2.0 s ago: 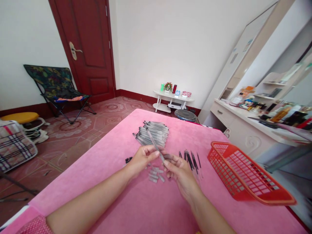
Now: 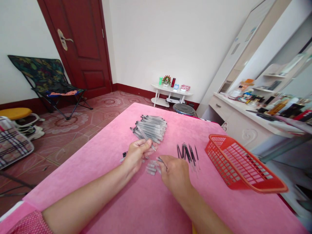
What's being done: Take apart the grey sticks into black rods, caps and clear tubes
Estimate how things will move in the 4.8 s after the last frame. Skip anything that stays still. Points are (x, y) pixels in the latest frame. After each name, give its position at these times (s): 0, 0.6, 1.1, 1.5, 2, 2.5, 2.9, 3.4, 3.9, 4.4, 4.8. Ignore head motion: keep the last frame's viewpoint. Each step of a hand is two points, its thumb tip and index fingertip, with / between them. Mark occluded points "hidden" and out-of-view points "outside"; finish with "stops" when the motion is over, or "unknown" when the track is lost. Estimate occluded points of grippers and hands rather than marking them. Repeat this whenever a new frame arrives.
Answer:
grey stick (clear pen tube): (148, 147) (159, 148) (157, 144) (153, 146) (152, 147) (152, 148) (151, 147) (151, 147) (149, 146) (140, 134) (153, 142)
small black cap: hidden hidden hidden hidden hidden hidden hidden hidden (164, 156) (163, 163) (163, 163)
left hand: (152, 142)/(152, 144) (159, 151)/(157, 161) (154, 147)/(159, 143) (156, 147)/(159, 144) (155, 146)/(157, 149) (155, 146)/(157, 149) (155, 146)/(157, 149) (155, 147)/(157, 149) (154, 143)/(154, 146) (148, 137)/(149, 139) (158, 150)/(157, 149)
right hand: (161, 161)/(159, 163) (173, 146)/(173, 139) (174, 147)/(173, 146) (170, 147)/(166, 155) (164, 152)/(162, 158) (163, 157)/(163, 157) (163, 158)/(162, 155) (163, 154)/(161, 161) (163, 160)/(162, 156) (167, 157)/(167, 159) (157, 164)/(155, 157)

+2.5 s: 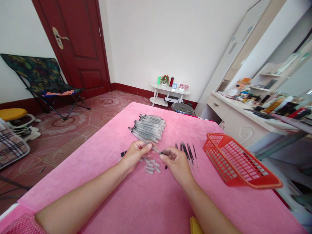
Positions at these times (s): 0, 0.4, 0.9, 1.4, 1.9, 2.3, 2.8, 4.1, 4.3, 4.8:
grey stick (clear pen tube): (150, 147) (150, 146) (149, 146) (147, 145) (138, 134) (151, 141) (152, 140) (143, 137) (153, 147) (197, 133)
small black cap: hidden hidden hidden (162, 155) (161, 162) stops
left hand: (153, 145)/(155, 148) (153, 145)/(155, 148) (153, 146)/(155, 148) (151, 143)/(152, 145) (146, 137)/(147, 138) (156, 149)/(155, 148) (158, 151)/(150, 155) (147, 136)/(145, 143) (159, 151)/(157, 157) (142, 135)/(143, 139)
right hand: (161, 156)/(161, 156) (161, 157)/(161, 154) (161, 153)/(159, 160) (161, 159)/(160, 154) (165, 156)/(165, 158) (155, 163)/(153, 156) (155, 164)/(152, 160) (190, 160)/(195, 164) (169, 159)/(166, 150) (197, 145)/(194, 136)

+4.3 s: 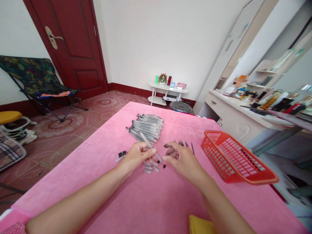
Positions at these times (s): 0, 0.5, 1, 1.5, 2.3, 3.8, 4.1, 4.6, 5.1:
grey stick (clear pen tube): (150, 146) (194, 131) hidden hidden hidden hidden hidden hidden hidden
grey stick (clear pen tube): hidden hidden (137, 138) (137, 139) (147, 139) (157, 150) (155, 137) (146, 145) (145, 146)
left hand: (157, 150)/(155, 156) (139, 134)/(140, 139) (129, 131)/(131, 135) (128, 130)/(130, 135) (150, 145)/(157, 146) (156, 161)/(156, 166) (145, 140)/(151, 143) (149, 144)/(153, 144) (149, 145)/(153, 145)
right hand: (166, 157)/(164, 149) (194, 143)/(191, 134) (217, 143)/(216, 143) (146, 149)/(146, 145) (154, 148)/(150, 156) (166, 142)/(166, 136) (171, 141)/(171, 141) (160, 146)/(157, 154) (157, 149)/(156, 155)

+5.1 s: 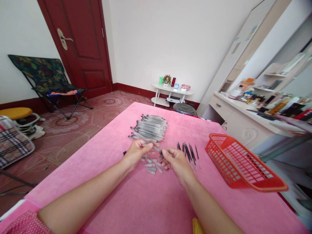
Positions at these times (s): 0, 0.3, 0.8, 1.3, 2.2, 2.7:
grey stick (clear pen tube): (151, 146) (150, 147) (150, 146) (150, 146) (144, 141) (142, 137)
left hand: (154, 145)/(158, 145) (154, 146)/(157, 146) (154, 146)/(157, 146) (154, 145)/(157, 146) (150, 140)/(152, 144) (145, 136)/(146, 139)
right hand: (162, 150)/(160, 156) (159, 155)/(160, 154) (161, 153)/(160, 158) (159, 156)/(160, 154) (161, 157)/(163, 158) (160, 163)/(159, 163)

